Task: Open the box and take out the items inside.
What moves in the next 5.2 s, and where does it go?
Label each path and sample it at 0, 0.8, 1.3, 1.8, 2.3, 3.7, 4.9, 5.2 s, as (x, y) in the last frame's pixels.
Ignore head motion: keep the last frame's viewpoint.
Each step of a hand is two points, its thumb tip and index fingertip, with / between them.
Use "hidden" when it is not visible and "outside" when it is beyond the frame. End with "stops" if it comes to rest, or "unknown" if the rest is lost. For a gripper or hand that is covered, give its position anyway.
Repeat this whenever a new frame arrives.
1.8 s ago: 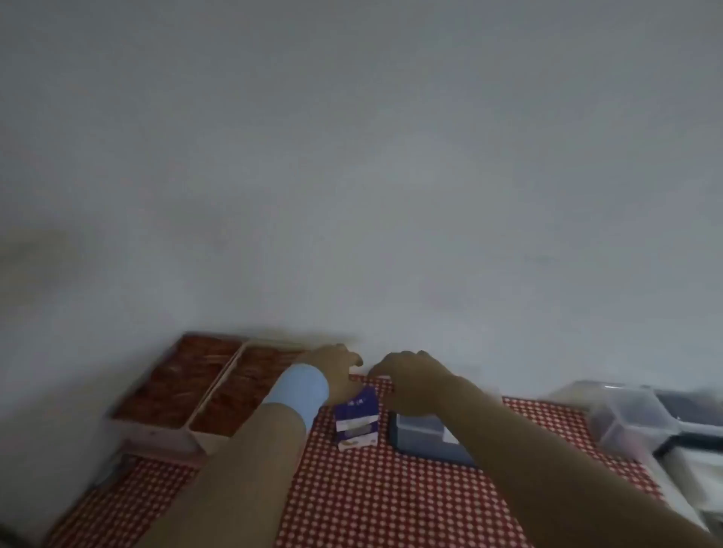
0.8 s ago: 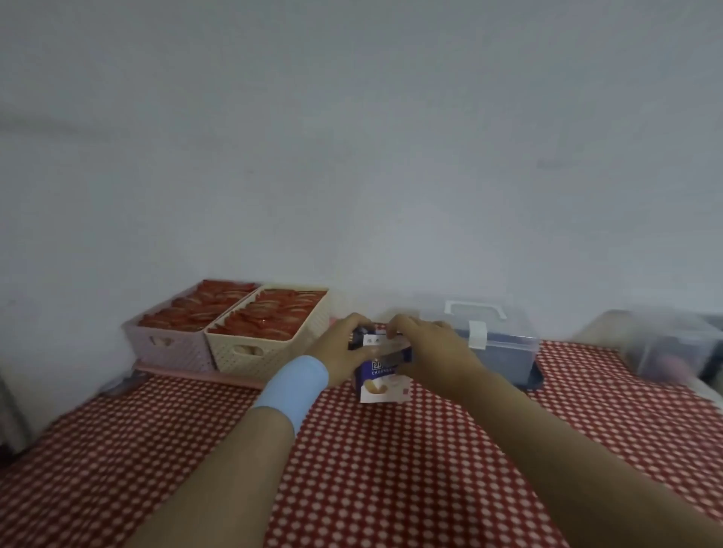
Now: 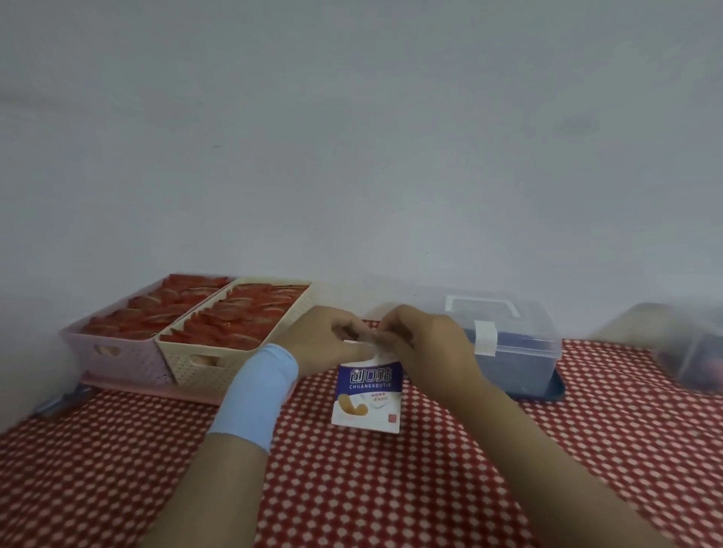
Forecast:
blue and white bandage carton: (368, 391) (373, 384) (366, 388) (356, 420) (362, 421) (377, 437) (365, 367) (368, 344)
left hand: (367, 349)/(375, 339) (371, 332)/(371, 329) (378, 364)/(377, 324) (361, 310)/(368, 324) (360, 330)/(363, 327) (334, 401)/(351, 369) (384, 308)/(373, 262) (452, 333)/(452, 294)
right hand: (380, 328)/(381, 328) (377, 331)/(377, 337) (379, 329)/(378, 333) (364, 349)/(370, 322) (387, 325)/(401, 295) (395, 382)/(416, 385) (427, 314)/(418, 306) (472, 368)/(465, 313)

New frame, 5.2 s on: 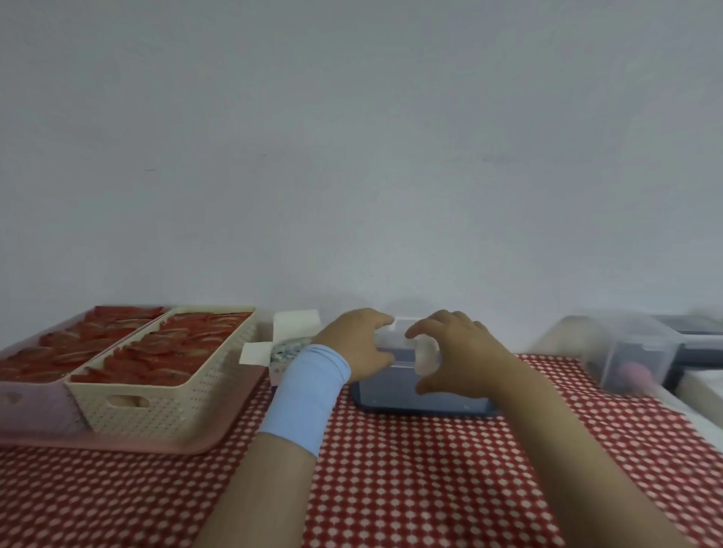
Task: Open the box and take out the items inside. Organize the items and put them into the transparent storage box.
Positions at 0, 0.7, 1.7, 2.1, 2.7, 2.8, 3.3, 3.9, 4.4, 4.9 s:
blue and white bandage carton: (285, 362) (285, 362) (285, 362) (285, 362) (285, 362) (285, 362) (296, 377) (304, 387) stops
transparent storage box with hinged lid: (420, 367) (423, 367) (421, 342) stops
stack of wrapped bandages: hidden hidden hidden hidden hidden hidden hidden hidden (307, 335) (330, 324)
left hand: (393, 354)/(393, 315) (397, 362)/(399, 327) (371, 287)/(356, 262) (400, 346)/(381, 311) (344, 340)/(323, 297) (321, 372)/(299, 314) (301, 381)/(299, 320) (292, 330)/(307, 314) (301, 342)/(300, 325) (320, 303)/(338, 317)
right hand: (412, 388)/(405, 334) (429, 341)/(422, 332) (473, 356)/(459, 308) (481, 365)/(457, 307) (435, 319)/(424, 298) (392, 327)/(379, 301) (320, 332)/(312, 329) (314, 335)/(310, 341) (311, 322)/(313, 327) (347, 301)/(339, 307)

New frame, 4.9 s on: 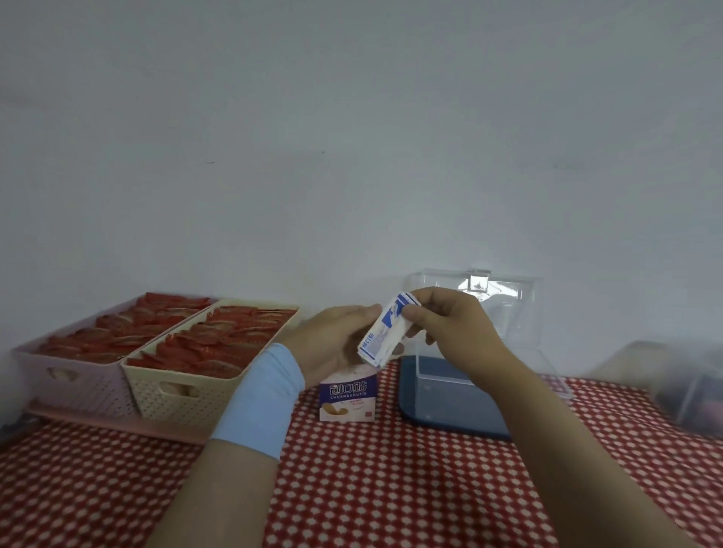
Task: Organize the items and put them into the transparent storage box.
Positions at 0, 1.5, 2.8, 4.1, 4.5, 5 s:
blue and white bandage carton: (348, 392) (348, 392) (365, 383) (352, 356) stops
stack of wrapped bandages: (387, 329) (406, 329) (439, 334) (429, 397) stops
left hand: (378, 306)/(395, 321) (409, 317)/(416, 321) (387, 377)/(379, 327) (405, 384)/(409, 361) (409, 385)/(411, 358) (393, 312)/(399, 316)
right hand: (408, 306)/(399, 311) (385, 372)/(402, 321) (454, 318)/(447, 324) (433, 384)/(445, 378) (445, 375)/(452, 377) (443, 335)/(444, 343)

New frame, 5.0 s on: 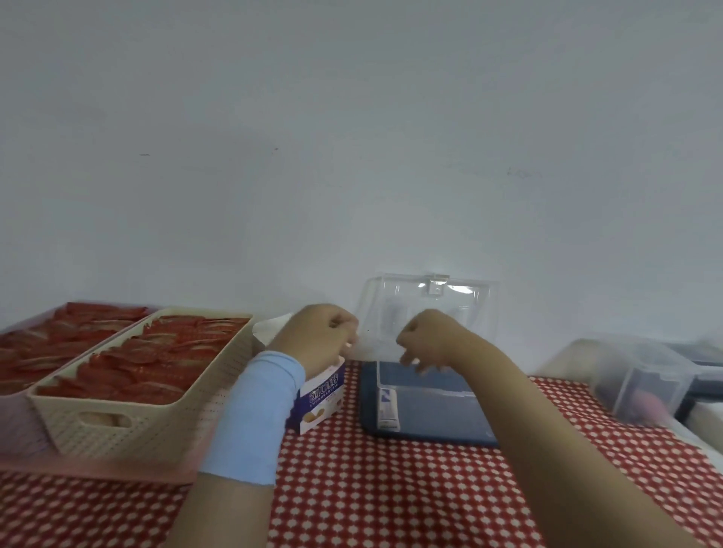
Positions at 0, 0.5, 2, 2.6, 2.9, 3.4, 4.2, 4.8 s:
blue and white bandage carton: (316, 393) (303, 391) (312, 375) stops
stack of wrapped bandages: hidden hidden (318, 336) (355, 325) (373, 341) (371, 332) (370, 331) (382, 343)
left hand: (352, 321)/(359, 325) (309, 377)/(305, 325) (303, 331)/(307, 329) (350, 306)/(368, 317) (373, 318)/(392, 324) (371, 309)/(390, 317) (373, 322)/(392, 326) (386, 355)/(382, 346)
right hand: (404, 342)/(404, 350) (333, 348)/(320, 339) (328, 316)/(322, 320) (372, 300)/(360, 304) (383, 317)/(370, 314) (353, 380)/(377, 340) (354, 356)/(366, 321) (383, 334)/(380, 332)

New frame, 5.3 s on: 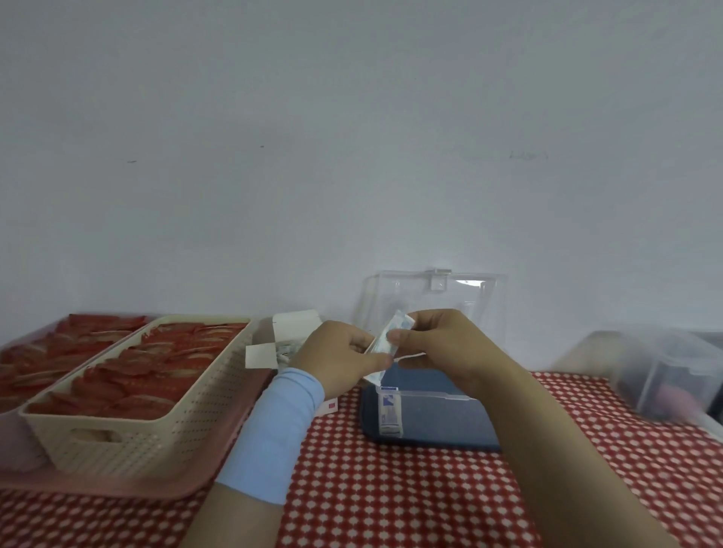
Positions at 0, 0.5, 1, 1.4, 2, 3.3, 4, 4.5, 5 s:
stack of wrapped bandages: (389, 346) (418, 399) (412, 414) stops
stack of wrapped bandages: hidden hidden hidden hidden hidden (299, 331) (297, 317) (301, 319) (299, 314)
left hand: (390, 356)/(387, 357) (381, 367)/(382, 389) (374, 365)/(382, 379) (373, 357)/(377, 378) (310, 368)/(297, 319) (289, 339)/(295, 338) (297, 323)/(296, 325) (288, 323)/(297, 321) (288, 300)/(312, 301)
right hand: (391, 336)/(387, 338) (418, 386)/(428, 384) (413, 392)/(430, 396) (429, 378)/(433, 385) (320, 326)/(313, 328) (303, 312)/(292, 305) (306, 320)/(303, 317) (309, 303)/(305, 307) (304, 294)/(298, 273)

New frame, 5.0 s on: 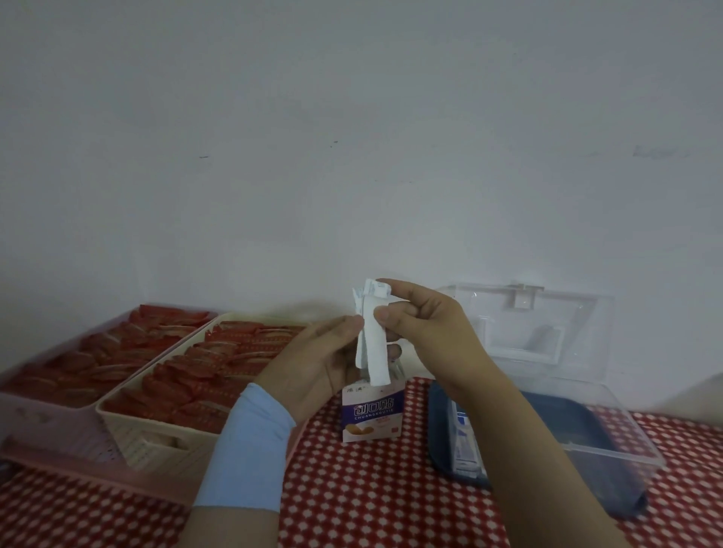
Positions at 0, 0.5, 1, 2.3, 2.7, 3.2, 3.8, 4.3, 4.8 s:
stack of wrapped bandages: (374, 331) (358, 333) (359, 346) (332, 324) (373, 340) (368, 334) (399, 351) (465, 358) (517, 378)
left hand: (364, 316)/(389, 318) (355, 313)/(374, 318) (357, 318)/(381, 323) (342, 314)/(334, 319) (363, 329)/(379, 328) (364, 320)/(385, 326) (395, 338)/(415, 339) (463, 353)/(457, 353) (509, 372)/(504, 386)
right hand: (379, 309)/(373, 284) (344, 407)/(355, 301) (344, 393)/(358, 327) (387, 327)/(384, 337) (376, 320)/(378, 323) (353, 394)/(379, 350) (405, 335)/(403, 307) (477, 339)/(471, 339) (521, 363)/(523, 368)

